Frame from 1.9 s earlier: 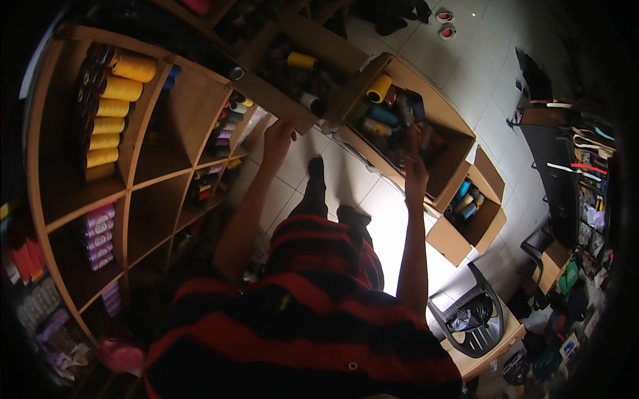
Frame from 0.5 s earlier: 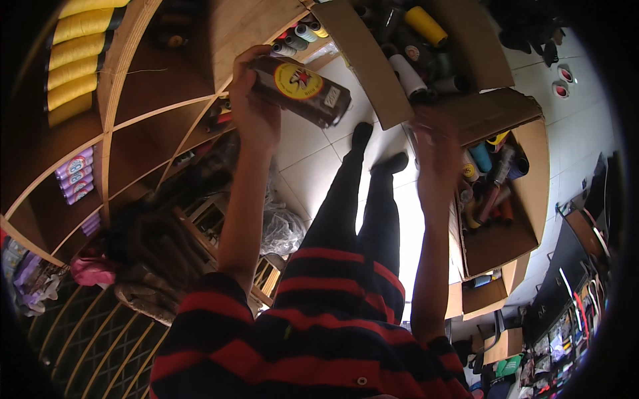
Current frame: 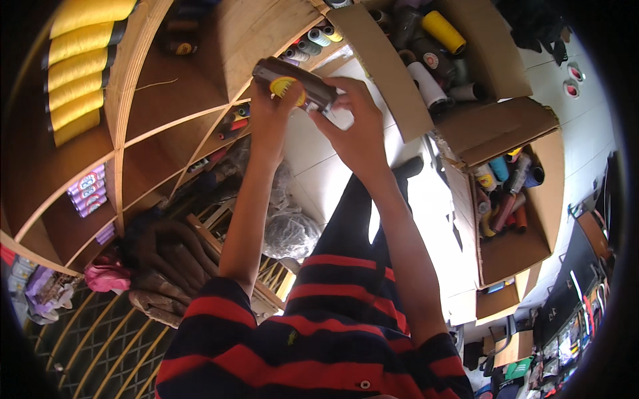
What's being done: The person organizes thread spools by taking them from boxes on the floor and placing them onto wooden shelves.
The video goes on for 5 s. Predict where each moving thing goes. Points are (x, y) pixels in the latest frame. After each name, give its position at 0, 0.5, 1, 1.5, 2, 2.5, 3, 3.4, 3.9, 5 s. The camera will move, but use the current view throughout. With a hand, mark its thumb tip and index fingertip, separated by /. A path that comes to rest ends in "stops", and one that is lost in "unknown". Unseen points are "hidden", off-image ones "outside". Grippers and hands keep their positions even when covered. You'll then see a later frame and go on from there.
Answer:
brown thread spool with yellow label: (295, 85) (184, 56) (181, 56) hidden hidden hidden hidden hidden hidden hidden
left hand: (293, 83)/(281, 67) (196, 52)/(176, 56) (194, 52)/(169, 58) (216, 34)/(193, 30) (195, 65)/(198, 53) (210, 51)/(217, 38) (455, 121)/(459, 110) (471, 201)/(482, 185) (483, 207)/(495, 196) (491, 222)/(496, 198)
right hand: (315, 116)/(328, 81) (288, 99)/(292, 80) (279, 95)/(282, 80) (308, 75)/(313, 59) (426, 95)/(428, 81) (477, 153)/(480, 137) (526, 238)/(525, 224) (495, 215)/(503, 212) (511, 217)/(525, 218) (464, 197)/(464, 188)

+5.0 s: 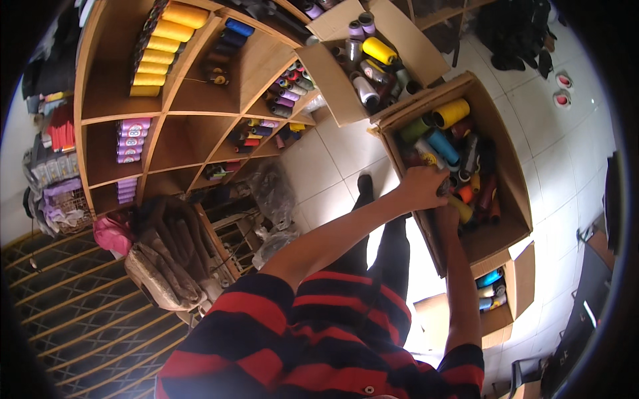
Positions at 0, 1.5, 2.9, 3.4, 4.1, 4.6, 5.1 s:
brown thread spool with yellow label: (442, 187) (227, 91) (221, 89) (202, 95) hidden hidden hidden
brown thread spool with yellow label: hidden (302, 130) (273, 122) (256, 102) (235, 87) (235, 88) (229, 92)
left hand: (442, 200)/(443, 175) (230, 85)/(218, 81) (217, 87)/(213, 82) (249, 118)/(250, 109) (247, 139)/(245, 136) (255, 144)/(253, 138) (267, 140)/(268, 136)
right hand: (438, 207)/(437, 199) (288, 127)/(301, 115) (271, 105)/(279, 106) (244, 98)/(251, 82) (229, 92)/(223, 83) (232, 92)/(223, 81) (227, 95)/(215, 84)

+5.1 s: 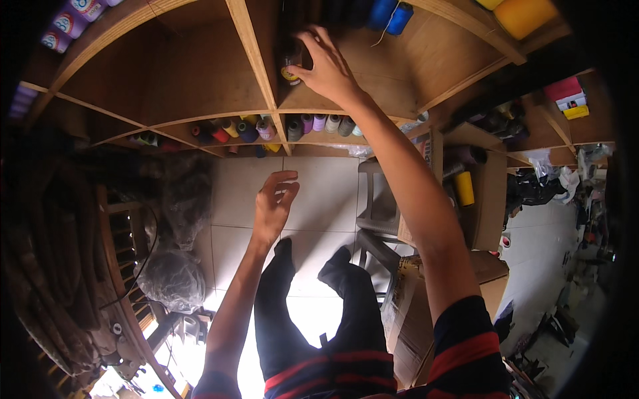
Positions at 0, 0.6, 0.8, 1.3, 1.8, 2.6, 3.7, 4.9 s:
left hand: (295, 187)/(294, 176) (286, 192)/(289, 184) (282, 195)/(284, 187) (308, 152)/(312, 149) (291, 62)/(280, 67) (285, 64)/(282, 62) (419, 310)/(427, 302) (432, 303)/(439, 295)
right hand: (291, 67)/(296, 36) (302, 31)/(294, 18) (299, 28)/(298, 14) (404, 187)/(408, 165) (391, 266)/(396, 248) (389, 291)/(398, 275) (410, 349)/(412, 343) (385, 307)/(388, 300)

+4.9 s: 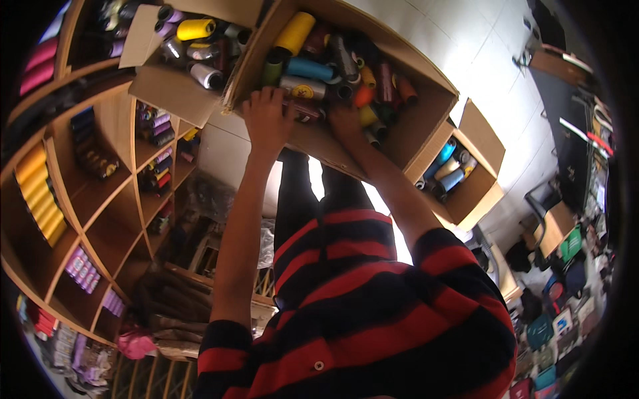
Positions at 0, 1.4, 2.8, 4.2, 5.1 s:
brown thread spool with yellow label: hidden (137, 210) (118, 168) stops
left hand: (289, 103)/(284, 92) (164, 193)/(139, 190) (191, 217)/(185, 212) (181, 187)/(191, 189) unknown
right hand: (333, 118)/(332, 110) (175, 194)/(156, 174) (130, 161)/(123, 148) (260, 164)/(255, 154) (387, 157)/(387, 146)

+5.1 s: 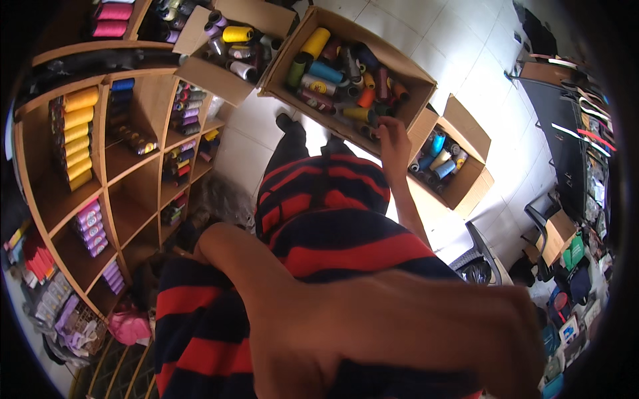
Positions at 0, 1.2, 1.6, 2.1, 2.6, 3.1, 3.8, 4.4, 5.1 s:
white thread spool: hidden hidden hidden (309, 74) (402, 170) (389, 171) (364, 129) (355, 119) (322, 100)
left hand: outside/(540, 362) (272, 62)/(279, 56) (269, 64)/(271, 59) (280, 65)/(284, 63) (351, 122)/(354, 120) (358, 124)/(363, 120) (359, 110)/(360, 101) (337, 110)/(339, 106) (318, 97)/(316, 88)
right hand: (381, 128)/(381, 120) (332, 109)/(348, 98) (342, 146)/(351, 136) (330, 103)/(336, 88) (427, 170)/(412, 154) (411, 165)/(395, 156) (355, 126)/(369, 117) (351, 113)/(361, 107) (359, 121)/(372, 113)

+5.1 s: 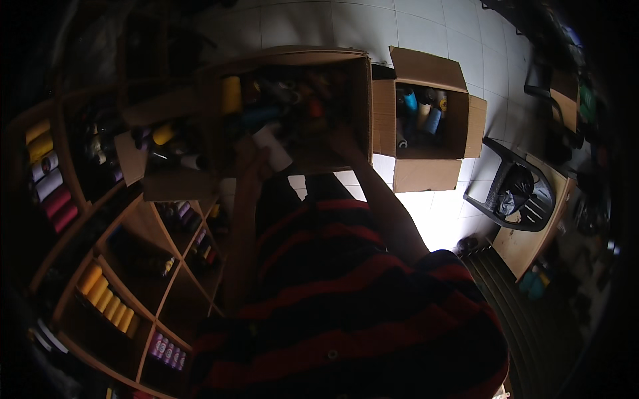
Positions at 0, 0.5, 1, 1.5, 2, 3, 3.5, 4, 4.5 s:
white thread spool: (272, 149) (253, 153) (260, 156) (264, 182) (244, 206) (206, 268) (200, 279) (217, 273) (213, 274)
tan thread spool: (249, 153) (232, 162) (238, 166) (240, 186) (220, 204) (193, 274) (197, 289) (213, 281) (210, 281)
grey-green thread spool: hidden hidden hidden (289, 144) (235, 196) (191, 256) (186, 272) (205, 267) (201, 268)
cream thread spool: hidden hidden hidden (316, 143) (264, 193) (194, 245) (162, 237) (128, 249) (130, 249)
left hand: (266, 150)/(259, 140) (248, 156)/(239, 144) (253, 160)/(246, 143) (256, 190)/(255, 152) (226, 215)/(239, 182) (201, 280)/(192, 254) (202, 288)/(190, 273) (221, 280)/(209, 270) (218, 280)/(206, 270)
right hand: (323, 131)/(330, 114) (329, 125)/(330, 114) (337, 125)/(337, 117) (304, 122)/(300, 120) (233, 176)/(211, 166) (167, 253)/(177, 239) (148, 244)/(151, 234) (126, 248)/(118, 249) (127, 245)/(119, 246)

